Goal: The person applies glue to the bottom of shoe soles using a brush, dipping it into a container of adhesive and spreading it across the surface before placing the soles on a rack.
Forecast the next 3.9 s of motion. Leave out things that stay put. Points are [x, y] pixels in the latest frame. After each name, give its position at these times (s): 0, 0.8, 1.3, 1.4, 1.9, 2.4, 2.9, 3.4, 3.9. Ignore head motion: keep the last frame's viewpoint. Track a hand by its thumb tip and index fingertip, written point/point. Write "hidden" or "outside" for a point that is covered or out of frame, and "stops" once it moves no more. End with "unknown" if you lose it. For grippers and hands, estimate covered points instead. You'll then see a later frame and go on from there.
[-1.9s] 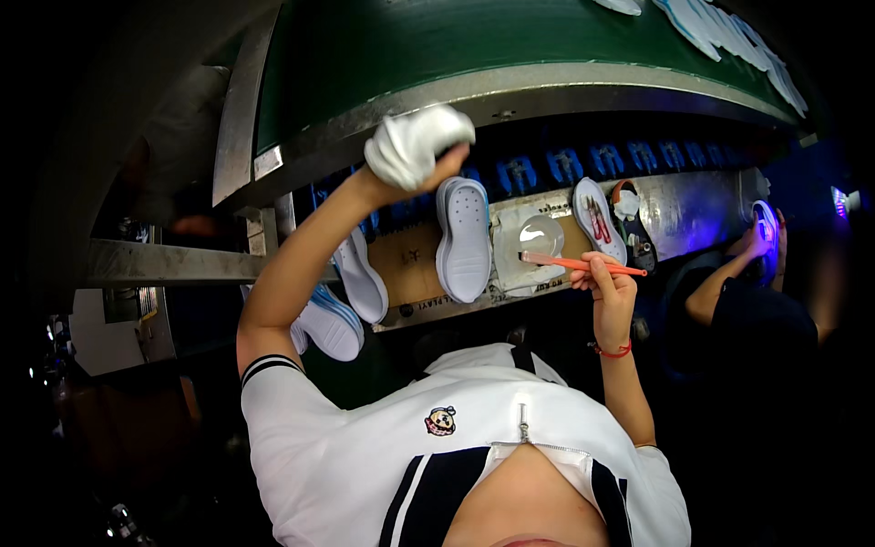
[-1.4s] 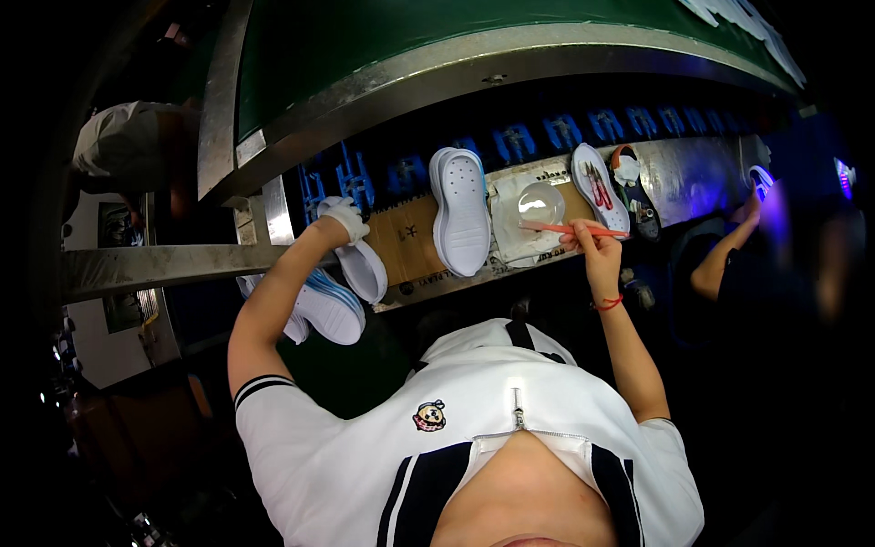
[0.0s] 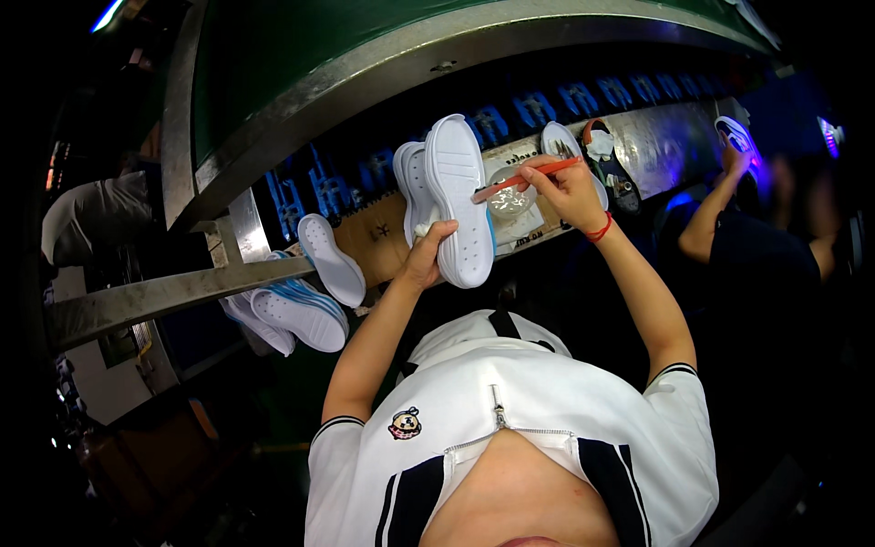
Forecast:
orange glue brush: [525, 178] [538, 115] [459, 208] [462, 215] [547, 133] [517, 176] [521, 194] [526, 158] [577, 160]
white and blue shoe sole: [459, 201] [473, 232] [470, 238] [471, 236] [430, 216] [421, 219] [419, 229] [409, 231] outside
left hand: [452, 222]/[466, 212] [450, 233]/[486, 238] [448, 216]/[493, 234] [446, 214]/[491, 230] [441, 241]/[445, 206] [453, 240]/[435, 196] [422, 226]/[434, 201] [397, 206]/[424, 198] [374, 2]/outside
right hand: [529, 172]/[522, 172] [535, 110]/[529, 110] [460, 212]/[457, 210] [462, 208]/[459, 210] [553, 124]/[538, 127] [521, 169]/[508, 167] [527, 189]/[515, 189] [529, 155]/[519, 152] [610, 153]/[582, 147]

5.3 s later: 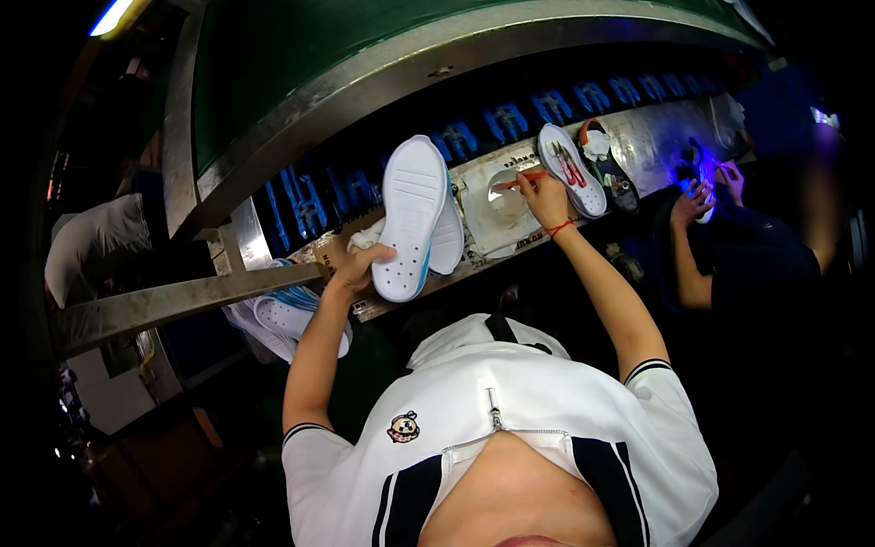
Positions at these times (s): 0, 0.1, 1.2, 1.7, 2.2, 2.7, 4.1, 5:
orange glue brush: [524, 179] [529, 182] [521, 182] [546, 133] [454, 227] [442, 228] [517, 171] [576, 229]
white and blue shoe sole: [410, 219] [430, 220] [459, 206] [474, 247] [474, 257] [474, 241] [392, 248] hidden
white and blue shoe sole: [444, 230] [444, 230] [444, 230] [444, 230] [444, 230] [444, 230] [444, 230] [428, 215]
left hand: [390, 252]/[402, 226] [402, 250]/[423, 225] [448, 226]/[465, 216] [444, 243]/[482, 251] [455, 224]/[501, 249] [447, 211]/[486, 218] [444, 237]/[406, 196] [444, 201]/[454, 197]
right hand: [518, 178]/[521, 179] [520, 182]/[526, 185] [525, 171]/[518, 173] [544, 124]/[539, 128] [450, 231]/[447, 232] [442, 223]/[443, 226] [518, 162]/[508, 166] [588, 223]/[574, 221]

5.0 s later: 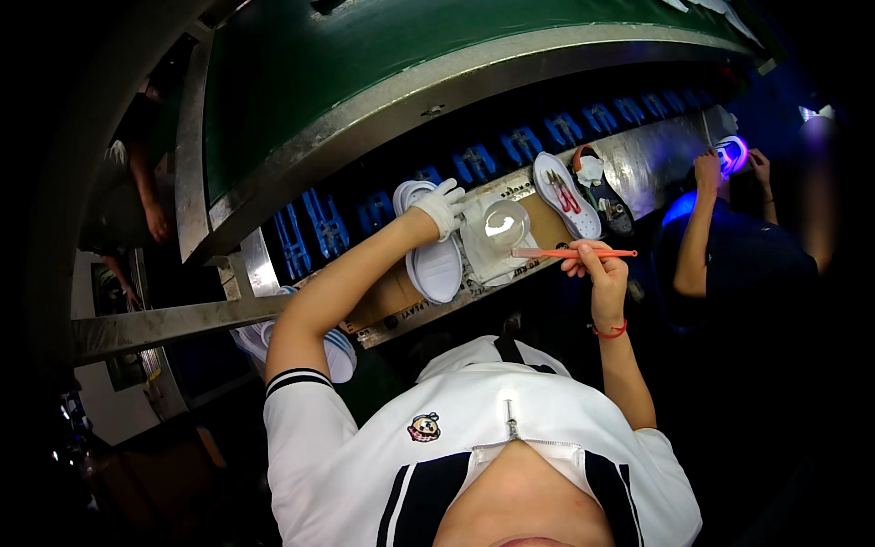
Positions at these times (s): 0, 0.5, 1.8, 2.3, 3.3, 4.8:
orange glue brush: [573, 253] [529, 217] [466, 227] [536, 178] [512, 168] [557, 218]
white and blue shoe sole: [429, 242] [411, 234] [452, 282] [453, 270] [452, 262] hidden
left hand: [445, 228]/[454, 225] [388, 249]/[390, 220] [411, 259]/[472, 276] [413, 270]/[469, 269] [416, 263]/[467, 263] outside
right hand: [585, 246]/[571, 245] [529, 213]/[530, 216] [469, 228]/[464, 228] [538, 181]/[531, 173] [520, 158]/[509, 161] [582, 211]/[556, 211]

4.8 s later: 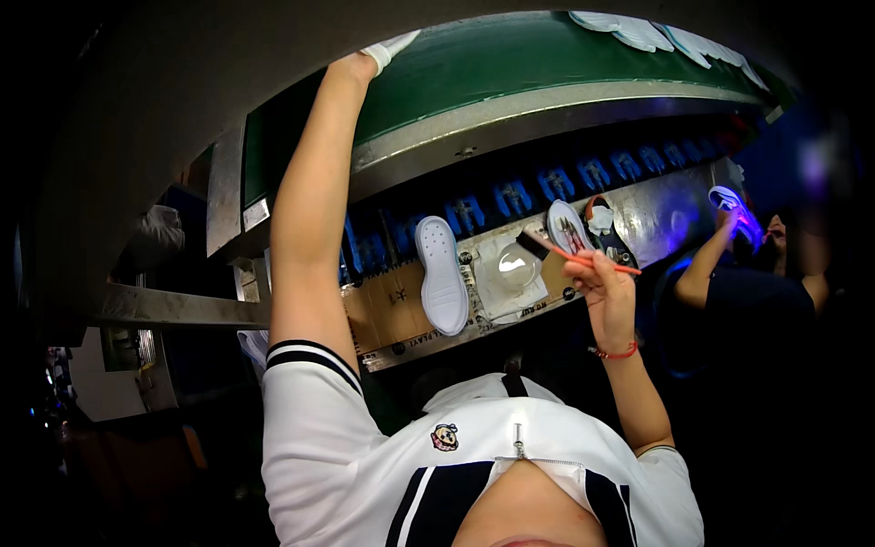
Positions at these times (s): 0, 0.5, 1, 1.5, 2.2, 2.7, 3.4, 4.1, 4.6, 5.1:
orange glue brush: [578, 260] [559, 296] [539, 255] [548, 256] [504, 224] [525, 257] [551, 195] [509, 301] [529, 281] [579, 287]
white and blue shoe sole: [442, 275] [444, 279] [425, 255] [439, 274] [463, 298] [456, 276] [467, 287] [434, 253] [453, 261] hidden
left hand: [348, 7]/[389, 1] [454, 248]/[455, 251] [398, 296]/[403, 250] [410, 294]/[435, 287] [413, 285]/[476, 298] [417, 285]/[461, 281] [424, 290]/[484, 294] [414, 264]/[432, 251] [434, 284]/[456, 269] [496, 138]/[506, 141]
right hand: [602, 254]/[578, 254] [571, 291]/[556, 292] [538, 250]/[540, 254] [560, 247]/[549, 253] [503, 225]/[498, 224] [531, 254]/[522, 251] [562, 188]/[549, 188] [513, 298]/[504, 294] [548, 267]/[525, 277] [601, 282]/[579, 284]

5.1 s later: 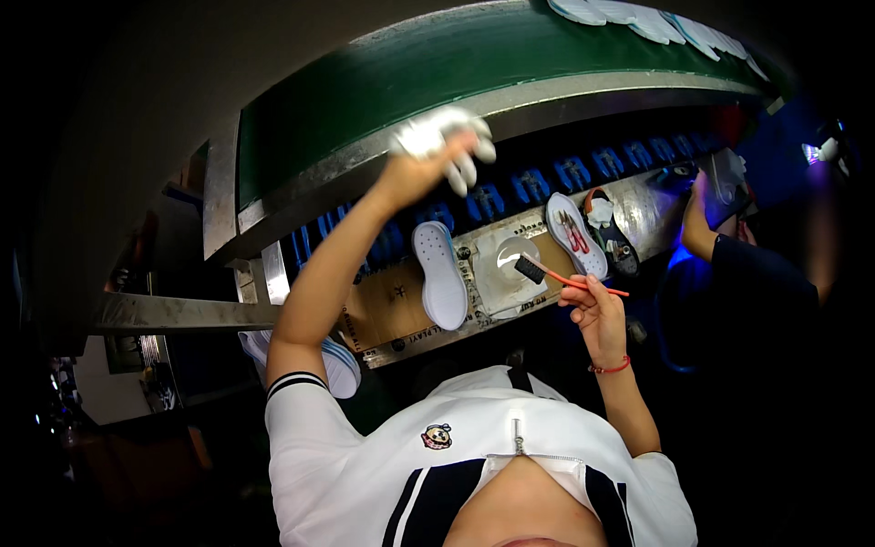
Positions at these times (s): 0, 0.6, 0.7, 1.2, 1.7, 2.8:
orange glue brush: [571, 282] [550, 269] [538, 260] [530, 258] [510, 245] [501, 280]
white and blue shoe sole: [440, 275] [420, 263] [414, 253] [429, 288] [453, 303] [442, 285]
left hand: [470, 133]/[483, 135] [397, 240]/[398, 239] [377, 265]/[388, 231] [402, 327]/[424, 299] [422, 314]/[466, 308] [417, 298]/[456, 284]
right hand: [594, 275]/[571, 278] [556, 264]/[547, 266] [542, 255]/[537, 255] [531, 255]/[531, 257] [517, 238]/[507, 239] [508, 275]/[499, 275]

